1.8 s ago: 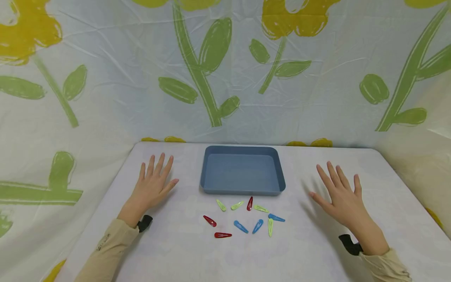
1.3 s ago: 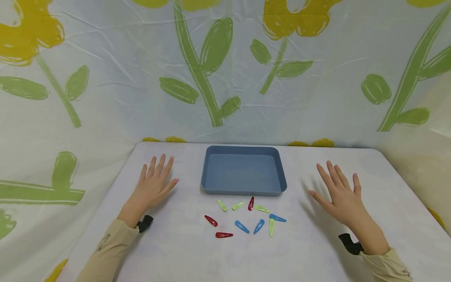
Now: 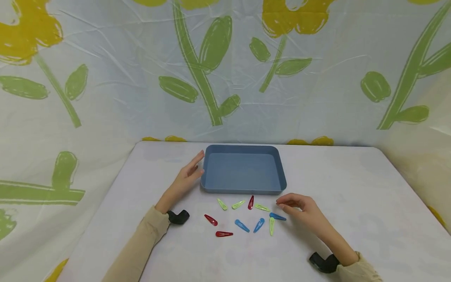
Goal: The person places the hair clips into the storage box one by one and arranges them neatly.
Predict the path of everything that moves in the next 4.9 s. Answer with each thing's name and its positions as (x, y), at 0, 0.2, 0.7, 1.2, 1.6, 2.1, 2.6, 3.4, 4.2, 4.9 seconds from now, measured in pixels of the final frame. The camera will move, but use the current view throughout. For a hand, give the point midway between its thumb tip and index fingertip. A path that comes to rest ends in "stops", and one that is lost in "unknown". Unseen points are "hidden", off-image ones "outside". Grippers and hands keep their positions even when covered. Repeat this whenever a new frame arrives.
blue hair clip: (277, 217) (277, 217) (277, 216) (276, 215) (277, 215) (275, 218) (278, 215) (282, 216) (279, 206) (271, 182)
left hand: (204, 163) (207, 168) (210, 174) stops
right hand: (281, 205) (278, 209) (279, 218) (281, 220) (281, 220) (281, 221) (284, 217) (284, 214) (280, 204) (272, 184)

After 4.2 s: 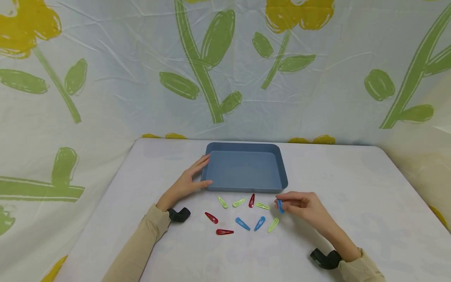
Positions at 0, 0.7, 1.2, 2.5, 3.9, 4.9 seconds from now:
blue hair clip: (280, 205) (273, 180) (260, 166) (226, 143) (222, 159) (221, 160)
right hand: (281, 203) (273, 182) (259, 167) (226, 143) (222, 159) (220, 161)

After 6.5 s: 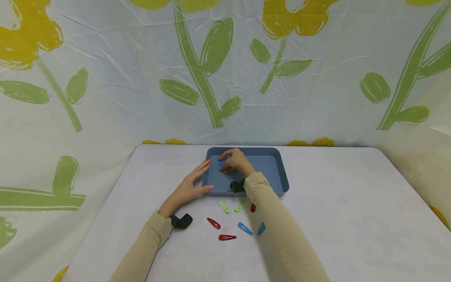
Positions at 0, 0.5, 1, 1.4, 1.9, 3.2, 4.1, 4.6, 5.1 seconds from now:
light green hair clip: (276, 229) (276, 229) (276, 229) (276, 229) (276, 229) (273, 231) hidden hidden (263, 197)
right hand: (220, 165) (226, 158) (241, 165) (259, 185) (275, 226) (276, 234) (276, 230) (274, 218) (266, 199)

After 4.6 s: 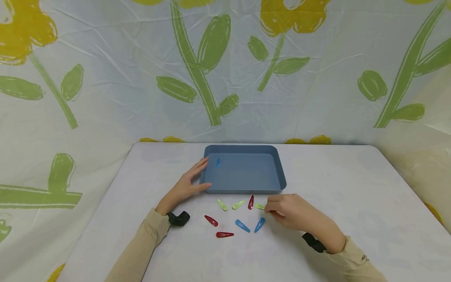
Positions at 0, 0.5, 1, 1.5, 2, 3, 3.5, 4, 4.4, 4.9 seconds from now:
light green hair clip: hidden (260, 194) (252, 168) (245, 144) (235, 142) (230, 158) (229, 162) stops
right hand: (271, 216) (263, 197) (255, 170) (247, 143) (237, 139) (233, 157) (231, 160) (231, 160) stops

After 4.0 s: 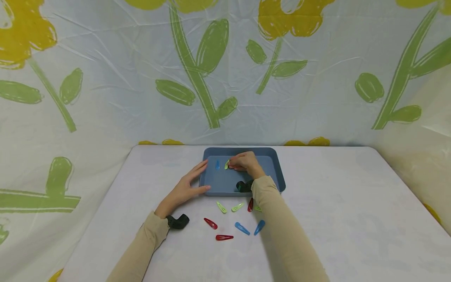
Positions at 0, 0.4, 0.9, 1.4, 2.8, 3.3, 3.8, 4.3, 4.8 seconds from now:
right hand: (230, 163) (228, 162) (227, 165) (227, 165) (229, 158) (240, 165) (250, 193) (260, 228) (263, 232)

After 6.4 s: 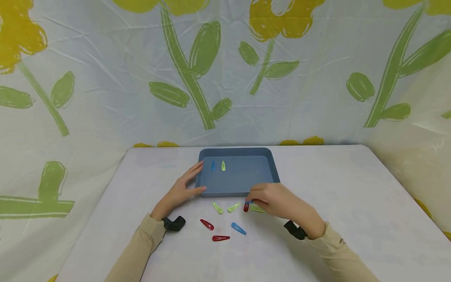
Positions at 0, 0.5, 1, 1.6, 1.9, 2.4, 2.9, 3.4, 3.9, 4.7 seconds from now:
blue hair clip: (249, 202) (245, 184) (240, 163) (237, 146) (237, 147) (236, 154) (234, 159) (234, 164) stops
right hand: (252, 204) (246, 186) (242, 165) (239, 147) (239, 148) (238, 154) (236, 158) (236, 162) (234, 163) (235, 165)

